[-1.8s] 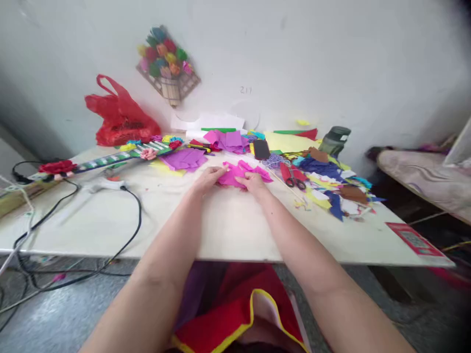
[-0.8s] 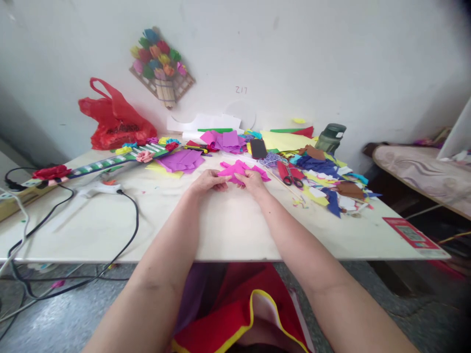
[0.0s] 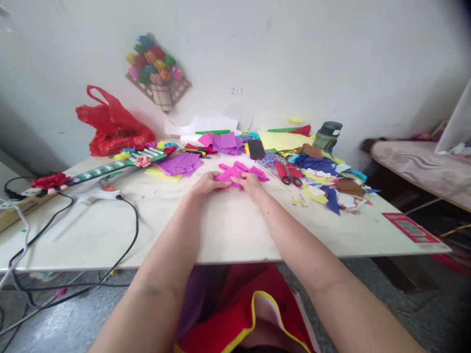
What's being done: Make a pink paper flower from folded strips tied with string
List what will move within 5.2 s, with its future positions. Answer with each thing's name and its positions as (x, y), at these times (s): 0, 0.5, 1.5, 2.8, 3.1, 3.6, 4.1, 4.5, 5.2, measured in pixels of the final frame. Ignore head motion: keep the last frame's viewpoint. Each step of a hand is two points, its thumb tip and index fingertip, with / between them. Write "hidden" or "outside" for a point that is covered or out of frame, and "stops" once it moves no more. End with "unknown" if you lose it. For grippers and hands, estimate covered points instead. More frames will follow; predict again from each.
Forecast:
left hand: (231, 184)/(227, 183) (233, 186)/(226, 183) (227, 175)/(222, 180) (226, 177)/(221, 181) (227, 177)/(220, 182) (222, 169)/(222, 179) (226, 182)/(223, 181) (225, 180)/(223, 178) (222, 179)/(222, 176)
right hand: (230, 177)/(243, 182) (229, 177)/(242, 182) (227, 182)/(230, 185) (231, 176)/(234, 182) (230, 177)/(233, 183) (228, 179)/(234, 183) (229, 179)/(233, 182) (230, 179)/(229, 178) (233, 181)/(227, 179)

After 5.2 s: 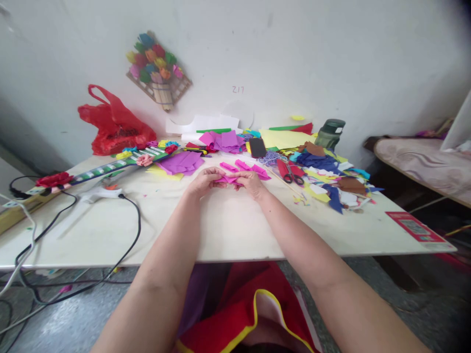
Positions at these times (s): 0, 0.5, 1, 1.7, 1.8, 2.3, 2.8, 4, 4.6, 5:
right hand: (234, 179)/(229, 178) (232, 176)/(231, 180) (229, 181)/(228, 179) (239, 167)/(234, 174) (237, 169)/(235, 178) (233, 176)/(239, 182) (230, 179)/(235, 184) (238, 168)/(234, 180) (237, 180)/(231, 178) (238, 181)/(230, 174)

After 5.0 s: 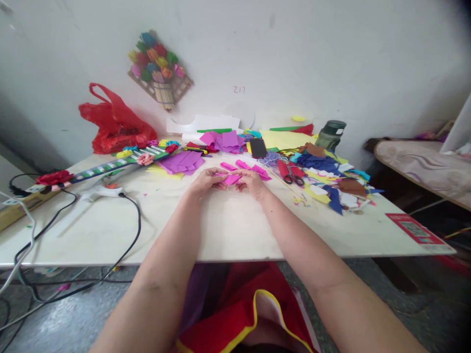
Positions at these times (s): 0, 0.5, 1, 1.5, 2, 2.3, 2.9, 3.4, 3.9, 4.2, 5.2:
right hand: (239, 181)/(231, 174) (237, 180)/(230, 177) (234, 179)/(230, 177) (237, 171)/(234, 175) (236, 172)/(235, 179) (238, 180)/(232, 174) (240, 177)/(235, 176) (232, 175)/(233, 179) (231, 175)/(234, 185) (231, 180)/(233, 182) (233, 179)/(234, 179)

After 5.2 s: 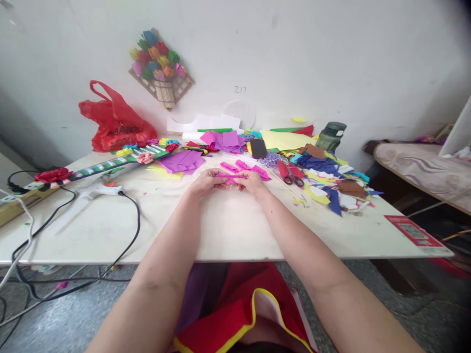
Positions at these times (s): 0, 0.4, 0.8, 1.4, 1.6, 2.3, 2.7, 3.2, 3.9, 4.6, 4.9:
left hand: (229, 180)/(229, 177) (228, 180)/(229, 175) (225, 179)/(228, 175) (221, 173)/(229, 175) (224, 178)/(229, 175) (224, 179)/(229, 176) (231, 179)/(226, 186) stops
right hand: (233, 179)/(234, 179) (234, 179)/(233, 175) (237, 179)/(234, 175) (240, 177)/(234, 176) (239, 171)/(235, 176) (233, 177)/(233, 175) (232, 180)/(229, 176) (233, 177)/(231, 173) stops

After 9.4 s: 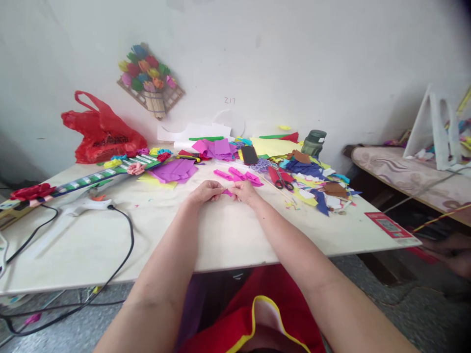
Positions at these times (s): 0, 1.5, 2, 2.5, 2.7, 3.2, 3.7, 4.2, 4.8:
pink paper sheet for pleating: (228, 192) (230, 183) (230, 182) (226, 181) (223, 182) (225, 185) (226, 185) (227, 185) (214, 178)
left hand: (228, 189)/(220, 195) (211, 171)/(214, 175) (222, 181)/(224, 177) (219, 178)/(220, 178) (219, 178)/(219, 179) (222, 180)/(220, 181) (223, 179)/(222, 181) (228, 183)/(229, 183) (215, 177)/(215, 177)
right hand: (229, 189)/(233, 194) (232, 182)/(236, 189) (233, 180)/(235, 186) (231, 180)/(229, 186) (228, 185)/(228, 185) (227, 185)/(227, 186) (230, 186)/(227, 188) (230, 184)/(227, 184) (250, 173)/(248, 172)

